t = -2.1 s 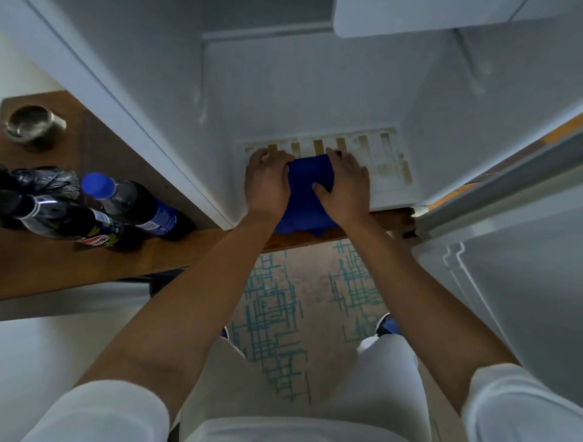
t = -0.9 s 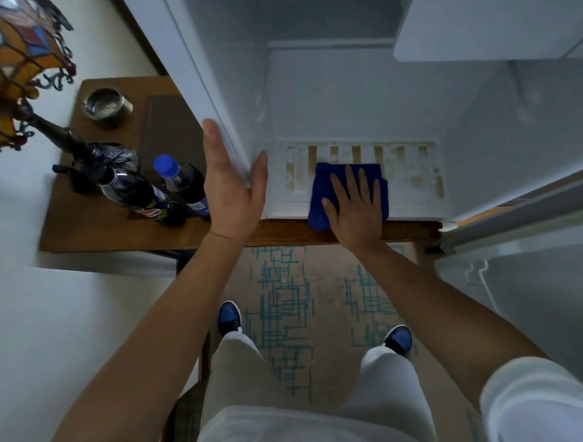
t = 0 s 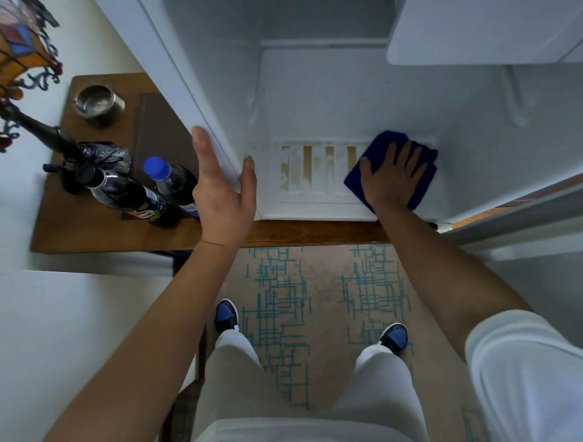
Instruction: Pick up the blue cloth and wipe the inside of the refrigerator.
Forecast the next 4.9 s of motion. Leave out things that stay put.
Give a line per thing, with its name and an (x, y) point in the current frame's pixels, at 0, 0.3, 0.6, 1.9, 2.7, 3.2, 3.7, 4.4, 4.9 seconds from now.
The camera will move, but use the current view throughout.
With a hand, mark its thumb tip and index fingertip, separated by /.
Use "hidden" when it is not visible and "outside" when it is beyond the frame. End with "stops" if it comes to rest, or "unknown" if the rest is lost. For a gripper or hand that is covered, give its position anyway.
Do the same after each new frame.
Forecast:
blue cloth: (392, 171) (334, 168) (301, 183) (315, 168) (307, 191) (308, 191) (300, 72) (405, 79) (416, 87)
left hand: (250, 152)/(191, 121) (246, 154)/(190, 122) (245, 153)/(183, 116) (244, 157)/(190, 131) (243, 158)/(193, 132) (241, 160)/(191, 134) (250, 154)/(196, 125) (245, 147)/(200, 122) (242, 150)/(200, 124)
right hand: (367, 160)/(396, 145) (308, 165)/(328, 144) (275, 190)/(279, 168) (289, 170)/(303, 147) (280, 200)/(285, 176) (289, 193)/(284, 178) (287, 70)/(287, 39) (405, 79)/(430, 44) (439, 80)/(473, 43)

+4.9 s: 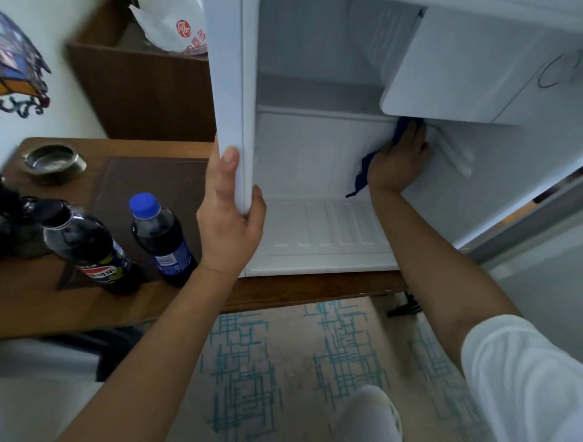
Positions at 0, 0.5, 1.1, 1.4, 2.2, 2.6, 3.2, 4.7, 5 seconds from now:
blue cloth: (383, 153) (294, 139) (397, 141) (408, 153) (301, 142) (351, 157) (398, 170) (284, 144) (263, 168)
left hand: (252, 187)/(225, 149) (257, 188)/(233, 142) (257, 186)/(230, 139) (255, 187)/(239, 146) (250, 187)/(226, 150) (251, 189)/(230, 152) (250, 191)/(224, 148) (250, 192)/(225, 151) (251, 192)/(228, 146)
right hand: (400, 146)/(419, 123) (283, 154)/(280, 116) (408, 145)/(411, 121) (422, 152)/(431, 125) (301, 151)/(296, 118) (359, 157)/(364, 124) (401, 170)/(425, 134) (278, 130)/(270, 104) (272, 155)/(265, 130)

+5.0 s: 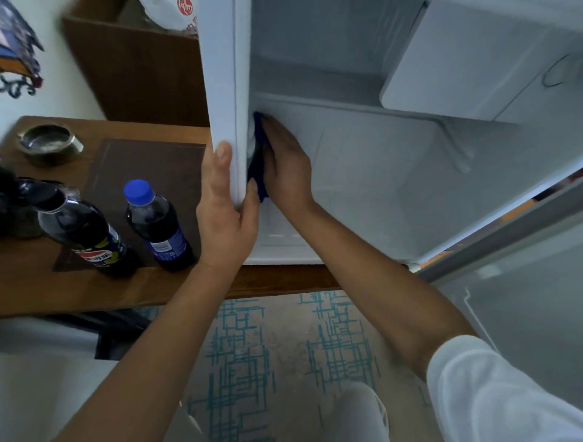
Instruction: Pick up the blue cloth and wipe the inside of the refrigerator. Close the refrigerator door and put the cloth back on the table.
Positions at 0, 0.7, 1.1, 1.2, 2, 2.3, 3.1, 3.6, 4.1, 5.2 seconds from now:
blue cloth: (259, 157) (307, 197) (305, 211) (306, 215) (398, 319) (502, 394) hidden hidden hidden hidden
left hand: (244, 181)/(220, 134) (231, 233)/(234, 224) (320, 264)/(292, 206) (316, 263)/(292, 204) (387, 319)/(380, 290) (512, 399)/(459, 327) unknown
right hand: (269, 144)/(262, 118) (308, 179)/(302, 152) (303, 190)/(318, 157) (309, 194)/(335, 169) (423, 288)/(433, 300) (520, 330)/(549, 349) unknown

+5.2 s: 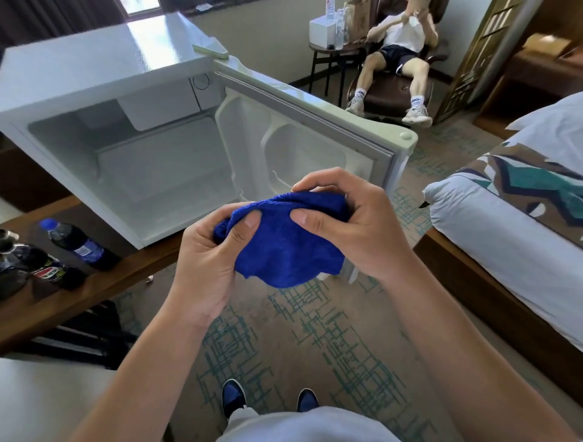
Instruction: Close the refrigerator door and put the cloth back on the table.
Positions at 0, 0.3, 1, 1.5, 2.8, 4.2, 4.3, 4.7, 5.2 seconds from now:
blue cloth: (282, 240) (271, 245) (238, 262) (182, 265) (14, 239) outside outside outside outside
white refrigerator door: (305, 155) (305, 155) (293, 179) (257, 184) (183, 173) (157, 166) (156, 164) (154, 156) (157, 151)
left hand: (257, 215)/(268, 208) (246, 217)/(261, 206) (220, 232)/(230, 220) (158, 236)/(167, 223) outside outside outside outside outside
right hand: (295, 215)/(298, 192) (321, 198)/(323, 150) (367, 162)/(369, 134) (294, 206)/(291, 182) (108, 227)/(113, 190) (21, 165)/(20, 139) (21, 161)/(16, 135) (20, 146)/(7, 114) (34, 153)/(6, 109)

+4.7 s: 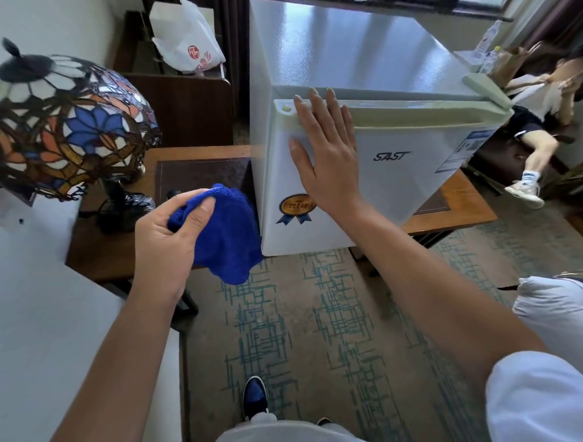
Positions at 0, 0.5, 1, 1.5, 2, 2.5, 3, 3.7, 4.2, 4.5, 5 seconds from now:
blue cloth: (223, 233) (222, 228) (241, 235) (302, 275) (417, 341) outside outside outside outside outside outside
left hand: (209, 199)/(215, 189) (208, 195)/(214, 185) (226, 197)/(232, 184) (292, 223)/(305, 209) (406, 308)/(401, 301) outside/(471, 402) outside outside outside outside outside
right hand: (298, 135)/(307, 98) (296, 142)/(304, 91) (295, 145)/(301, 98) (329, 233)/(304, 226) (441, 339)/(462, 330) outside outside outside outside outside outside

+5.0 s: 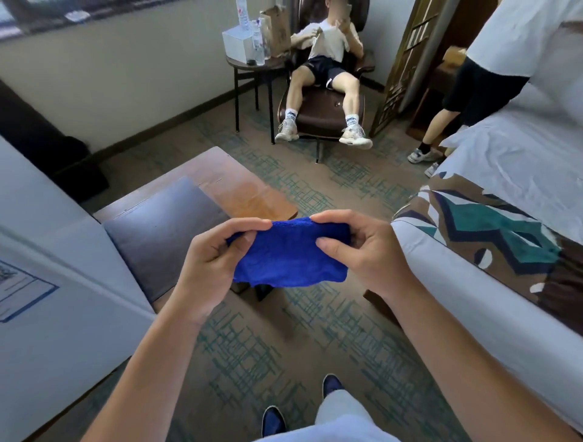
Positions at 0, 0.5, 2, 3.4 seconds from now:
blue cloth: (291, 252) (295, 181) (263, 191) (247, 201)
left hand: (250, 236)/(267, 227) (262, 182)/(276, 169) (242, 194)/(250, 186) (227, 196)/(229, 192)
right hand: (322, 242)/(316, 220) (312, 166)/(303, 152) (274, 184)/(264, 179) (254, 196)/(245, 183)

